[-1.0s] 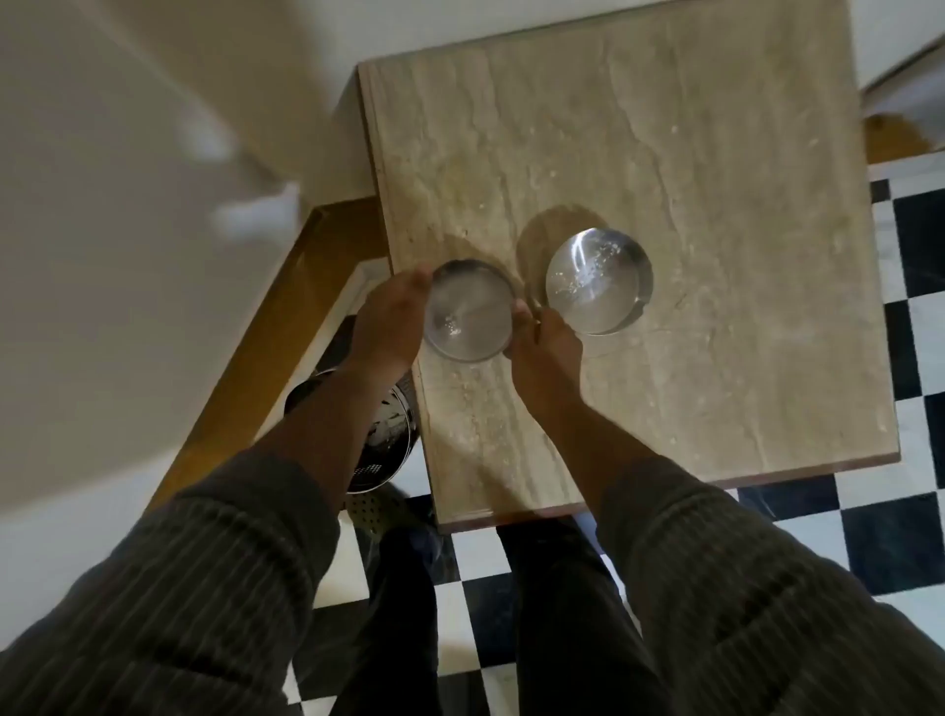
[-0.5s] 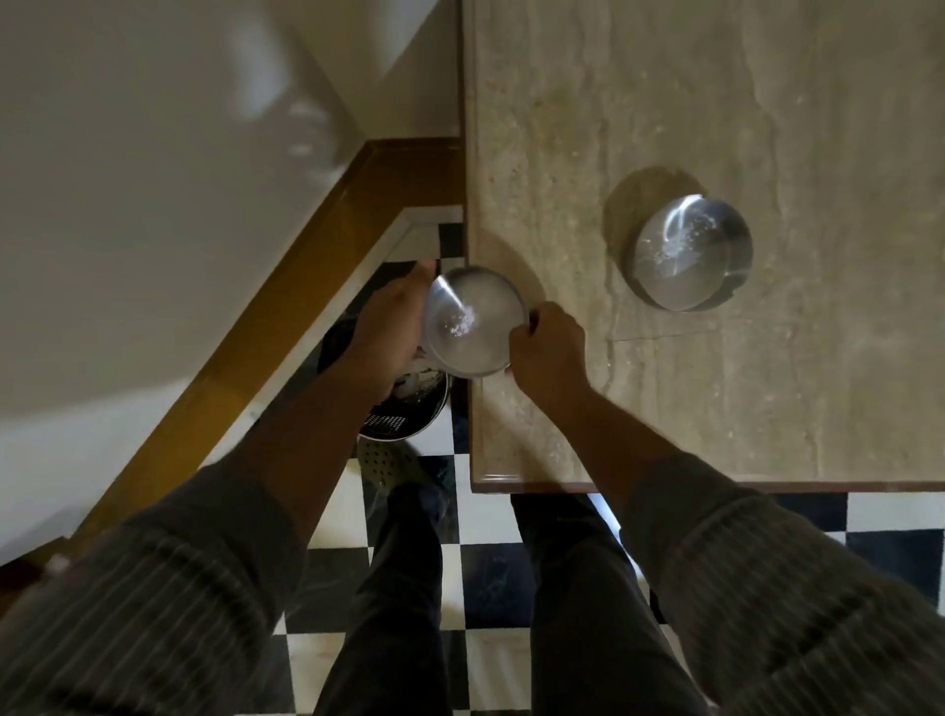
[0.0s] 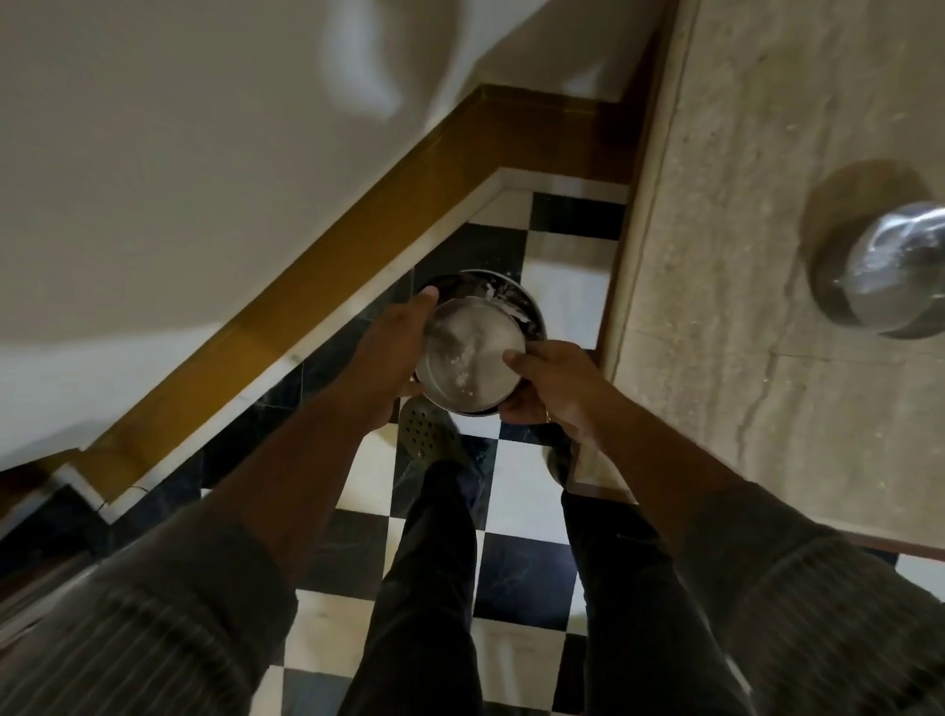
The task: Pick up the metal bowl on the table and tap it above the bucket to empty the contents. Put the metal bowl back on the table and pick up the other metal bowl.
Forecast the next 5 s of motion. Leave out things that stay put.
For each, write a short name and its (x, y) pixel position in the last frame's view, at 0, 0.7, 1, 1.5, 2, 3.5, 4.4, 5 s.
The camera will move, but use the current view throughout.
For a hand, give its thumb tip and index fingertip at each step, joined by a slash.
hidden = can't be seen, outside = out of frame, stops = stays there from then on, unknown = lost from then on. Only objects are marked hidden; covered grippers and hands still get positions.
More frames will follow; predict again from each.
round metal bowl: (470, 356) (465, 355) (466, 343) (483, 334) (475, 340) (575, 267) (752, 247) (746, 247)
round metal bowl: (907, 269) (907, 269) (907, 269) (907, 269) (907, 269) (907, 269) (907, 269) (872, 281)
left hand: (429, 292)/(432, 312) (486, 398)/(492, 303) (466, 408)/(470, 284) (494, 385)/(481, 286) (495, 382)/(475, 286) (532, 215)/(537, 221) (776, 145)/(751, 188) outside
right hand: (507, 357)/(505, 362) (502, 398)/(500, 341) (499, 382)/(563, 266) (478, 450)/(490, 337) (496, 460)/(482, 361) (641, 277)/(627, 299) (828, 262)/(786, 283) (920, 322)/(920, 319)

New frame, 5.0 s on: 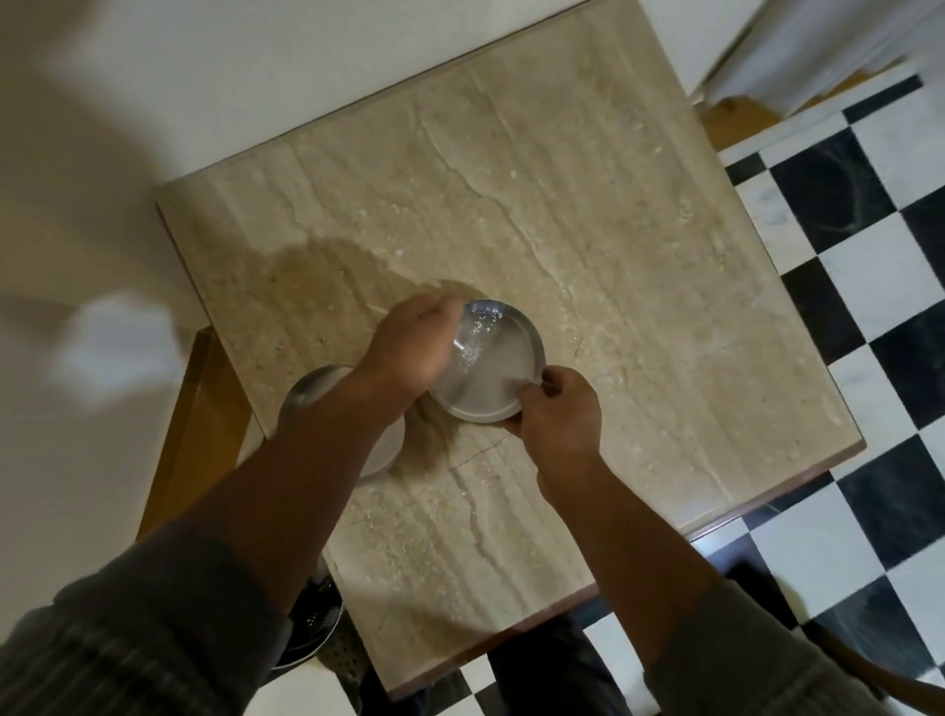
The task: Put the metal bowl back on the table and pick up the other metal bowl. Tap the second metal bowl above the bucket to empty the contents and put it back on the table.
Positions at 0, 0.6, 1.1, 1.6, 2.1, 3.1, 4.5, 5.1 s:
round metal bowl: (484, 360) (393, 405) (215, 577) (225, 610) (218, 616) (263, 597) (266, 599) (280, 476)
left hand: (443, 305)/(454, 338) (294, 374)/(325, 393) (67, 609)/(114, 599) (119, 637)/(154, 626) (199, 683)/(224, 594) (263, 667)/(203, 577) (143, 634)/(197, 600) (106, 519)/(184, 497)
right hand: (522, 381)/(526, 374) (442, 434)/(451, 404) (237, 601)/(248, 556) (226, 633)/(236, 597) (201, 656)/(190, 624) outside/(201, 599) (289, 608)/(271, 622) (343, 480)/(335, 501)

